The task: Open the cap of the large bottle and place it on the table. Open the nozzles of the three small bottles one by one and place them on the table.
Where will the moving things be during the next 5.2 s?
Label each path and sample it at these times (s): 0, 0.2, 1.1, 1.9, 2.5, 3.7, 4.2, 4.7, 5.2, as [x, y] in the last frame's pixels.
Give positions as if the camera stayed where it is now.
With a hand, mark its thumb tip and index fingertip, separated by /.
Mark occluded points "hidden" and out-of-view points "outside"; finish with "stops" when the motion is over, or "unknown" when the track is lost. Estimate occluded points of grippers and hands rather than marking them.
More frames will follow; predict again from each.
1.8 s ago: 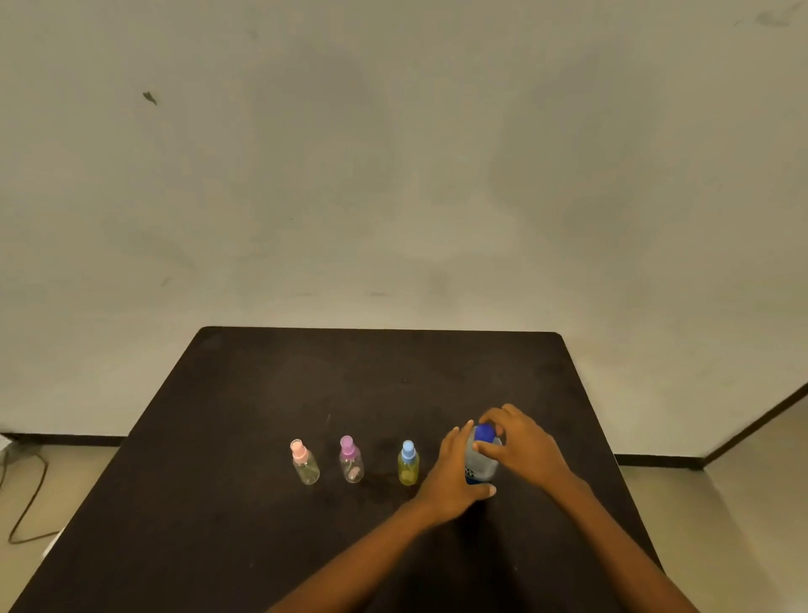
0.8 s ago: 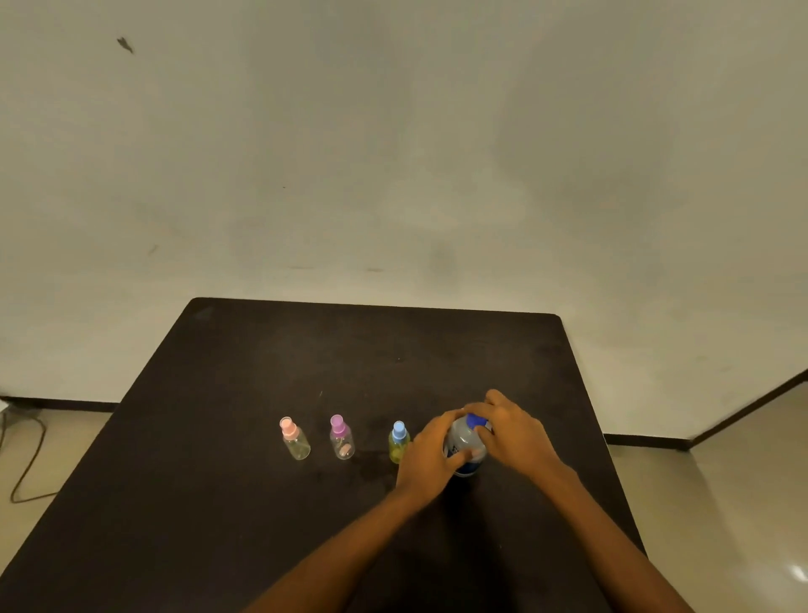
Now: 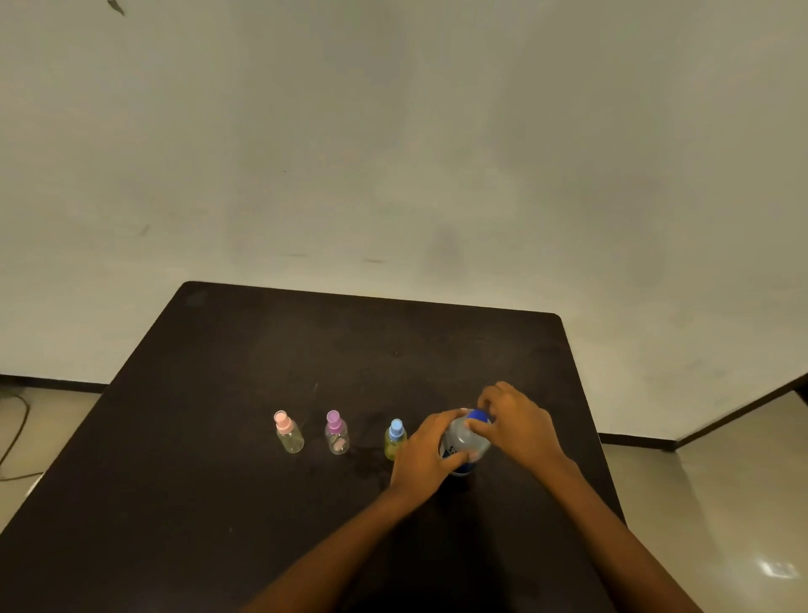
dark blue bottle cap: [480, 417] [477, 420] [477, 418] [477, 418] [478, 417] [523, 427] [521, 459] stops
left hand: [470, 452]/[462, 409] [473, 450]/[460, 409] [476, 452]/[463, 411] [476, 451]/[462, 411] [478, 451]/[464, 409] [480, 453]/[465, 411] [478, 453]/[466, 409] [447, 457]/[428, 433] [413, 448]/[390, 422]
right hand: [465, 418]/[474, 403] [470, 421]/[463, 403] [466, 414]/[465, 403] [460, 418]/[465, 399] [467, 419]/[465, 406] [517, 435]/[525, 427] [514, 465]/[517, 440] [506, 453]/[521, 421] [498, 427]/[498, 399]

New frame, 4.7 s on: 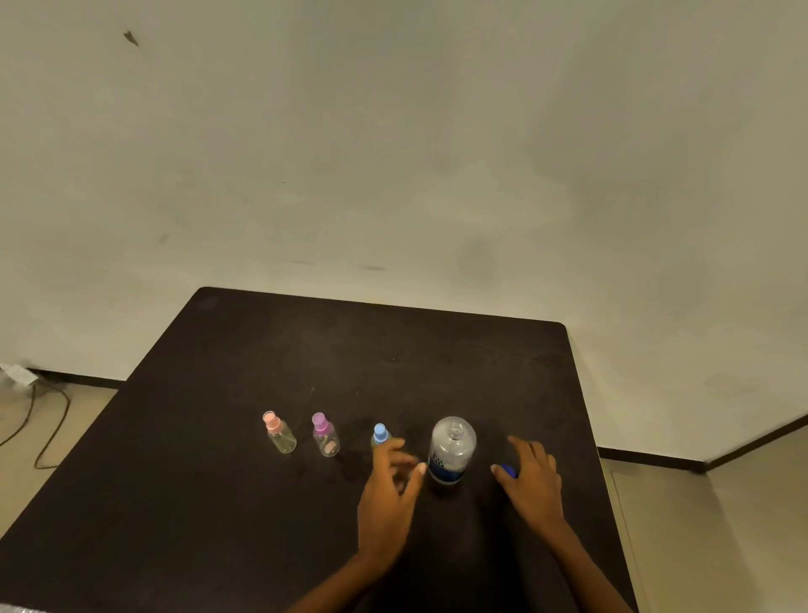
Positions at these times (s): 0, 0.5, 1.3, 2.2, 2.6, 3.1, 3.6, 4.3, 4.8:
small yellow-green bottle: [377, 451] [382, 450] [390, 457] [330, 485] [322, 490] [330, 469] [334, 475] [337, 471] [338, 468]
light blue spray nozzle: [380, 432] [382, 432] [357, 427] [347, 459] [341, 464] [352, 453] [354, 456] [356, 448] [361, 445]
left hand: [424, 464]/[407, 438] [397, 454]/[377, 427] [378, 446]/[384, 443] [348, 493]/[352, 468] [341, 505]/[349, 481] [347, 483]/[349, 467] [355, 497]/[357, 477] [356, 489]/[361, 468] [358, 487]/[363, 464]
right hand: [491, 463]/[510, 432] [478, 436]/[481, 407] [378, 470]/[383, 445] [325, 459]/[337, 466] [320, 464]/[329, 470] [336, 444]/[345, 455] [346, 468]/[339, 458] [347, 463]/[340, 444] [350, 457]/[345, 439]

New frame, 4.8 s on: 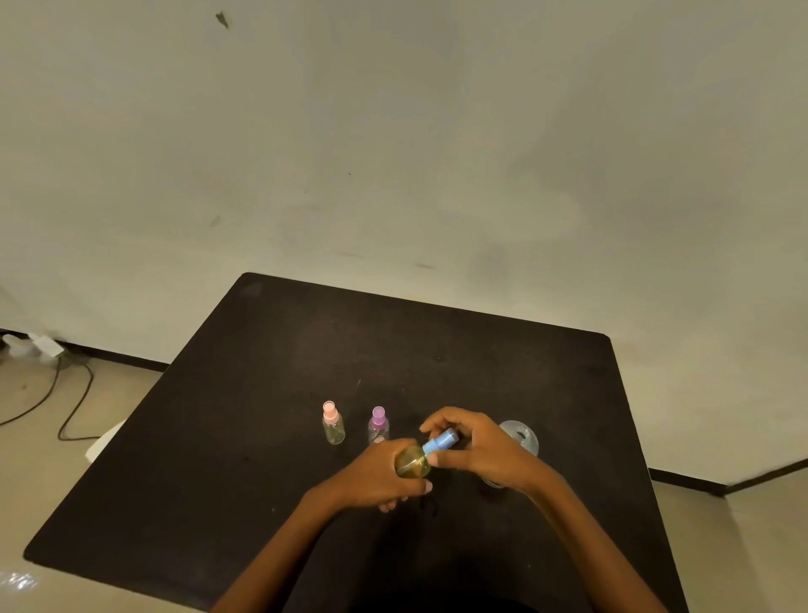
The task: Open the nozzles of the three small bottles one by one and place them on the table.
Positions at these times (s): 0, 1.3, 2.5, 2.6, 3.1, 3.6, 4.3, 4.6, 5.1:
small yellow-green bottle: [412, 463] [417, 463] [422, 473] [422, 479] [428, 452] [427, 437] stops
light blue spray nozzle: [441, 442] [442, 440] [412, 404] [385, 380] [316, 473] [307, 466] [314, 467] stops
small clear purple-tinted bottle: [379, 432] [379, 432] [379, 432] [379, 432] [379, 432] [379, 432] [379, 432] [377, 437] [427, 455]
purple spray nozzle: [379, 415] [379, 415] [379, 415] [379, 415] [379, 415] [379, 415] [379, 415] [380, 416] [414, 391]
left hand: [432, 483]/[431, 461] [438, 486]/[437, 460] [413, 415]/[416, 407] [389, 391]/[386, 380] [323, 480]/[312, 486] [317, 468]/[302, 471] [292, 435]/[293, 440] [279, 432]/[273, 420] [417, 410]/[429, 393]
right hand: [428, 453]/[423, 434] [436, 463]/[423, 424] [417, 486]/[422, 454] [417, 496]/[418, 462] [416, 463]/[430, 445] [418, 445]/[431, 432] [372, 437]/[393, 412] [370, 433]/[378, 420] [410, 429]/[405, 410]

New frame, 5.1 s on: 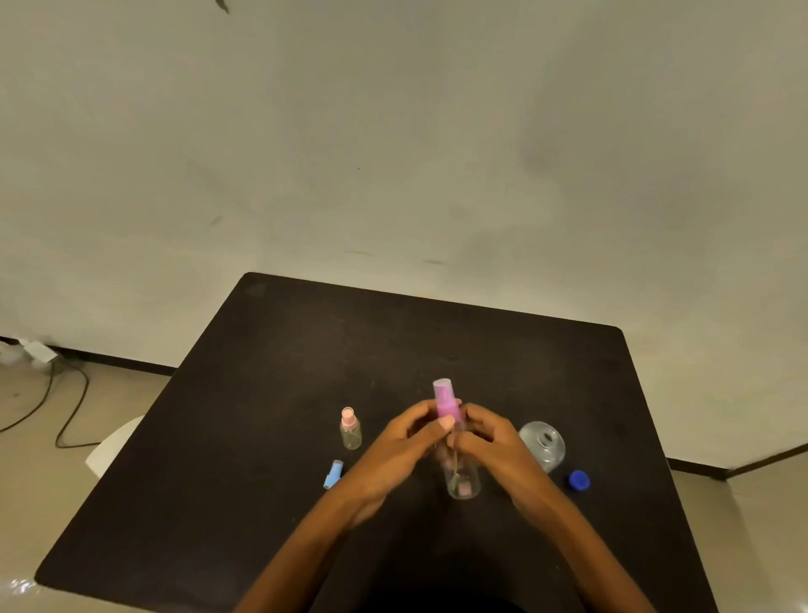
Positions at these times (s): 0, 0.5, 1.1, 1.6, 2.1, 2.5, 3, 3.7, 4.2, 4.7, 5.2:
small clear purple-tinted bottle: [460, 464] [477, 454] [481, 448] [477, 447] [475, 446] [477, 440] [475, 440] [474, 442] [445, 446] [418, 488] [408, 485]
purple spray nozzle: [446, 399] [464, 389] [467, 382] [463, 382] [466, 378] [473, 377] [472, 376] [472, 376] [342, 327] [303, 452] [322, 468]
left hand: [451, 420]/[460, 401] [475, 405]/[485, 393] [475, 400]/[454, 353] [478, 397]/[449, 344] [474, 390]/[445, 334] [471, 392]/[440, 328] [473, 394]/[439, 326] [466, 390]/[435, 325] [347, 342]/[331, 305] [309, 452]/[306, 436] [314, 469]/[307, 455]
right hand: [443, 439]/[436, 419] [460, 444]/[455, 414] [463, 437]/[465, 404] [456, 439]/[461, 405] [456, 436]/[461, 406] [457, 432]/[467, 402] [455, 433]/[465, 401] [453, 437]/[463, 405] [427, 445]/[438, 417] [405, 500]/[408, 464] [395, 494]/[402, 463]

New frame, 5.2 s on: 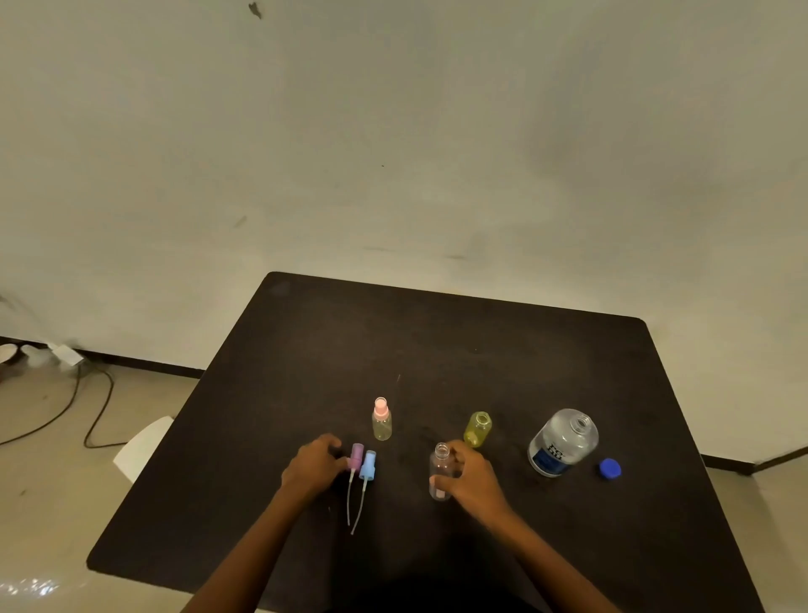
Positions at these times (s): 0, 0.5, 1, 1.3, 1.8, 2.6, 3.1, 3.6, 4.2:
small clear purple-tinted bottle: [441, 474] [441, 461] [436, 428] [439, 434] stops
purple spray nozzle: [356, 458] [352, 456] [353, 456] [355, 456] [363, 455] [384, 453] stops
small clear pale yellow bottle: [381, 426] [381, 426] [381, 426] [381, 426] [383, 426] [521, 408] [538, 405] stops
pink spray nozzle: [380, 407] [380, 407] [380, 407] [380, 407] [382, 407] [506, 347] [528, 343] stops
left hand: [348, 459]/[340, 445] [351, 456]/[347, 456] [360, 445]/[351, 468] [357, 449]/[350, 463] [390, 422]/[385, 398] [500, 361]/[507, 354] [518, 358]/[522, 346] [523, 353]/[510, 337] [520, 356]/[518, 339]
right hand: [430, 481]/[435, 452] [430, 468]/[435, 442] [429, 432]/[439, 408] [423, 447]/[451, 401] [427, 450]/[438, 401] [515, 407]/[499, 384] [528, 403]/[530, 383] [520, 399]/[527, 371] [517, 402]/[528, 375]

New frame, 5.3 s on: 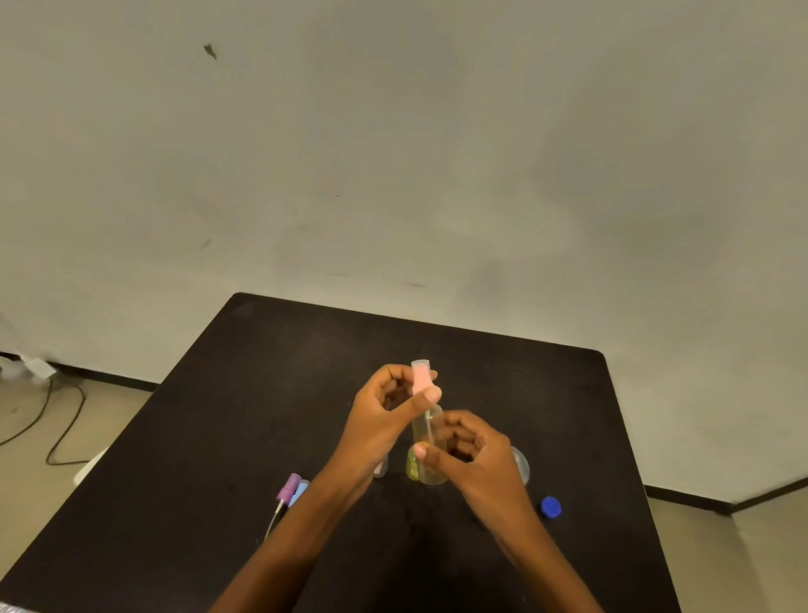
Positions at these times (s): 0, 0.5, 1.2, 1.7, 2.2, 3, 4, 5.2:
small clear pale yellow bottle: [429, 446] [429, 445] [430, 446] [429, 445] [428, 446] [390, 462] [328, 442] [320, 445]
pink spray nozzle: [423, 380] [423, 381] [424, 380] [422, 381] [423, 380] [275, 370] [265, 469] hidden
left hand: [433, 391]/[427, 372] [421, 382]/[425, 365] [436, 396]/[412, 341] [426, 388]/[412, 342] [415, 382]/[413, 341] [275, 376]/[274, 365] [262, 475]/[259, 469] [265, 450]/[258, 438]
right hand: [413, 445]/[426, 419] [413, 446]/[426, 419] [413, 445]/[426, 418] [411, 447]/[425, 420] [410, 448]/[423, 421] [376, 471]/[387, 448] [327, 450]/[331, 437] [354, 512]/[353, 504]

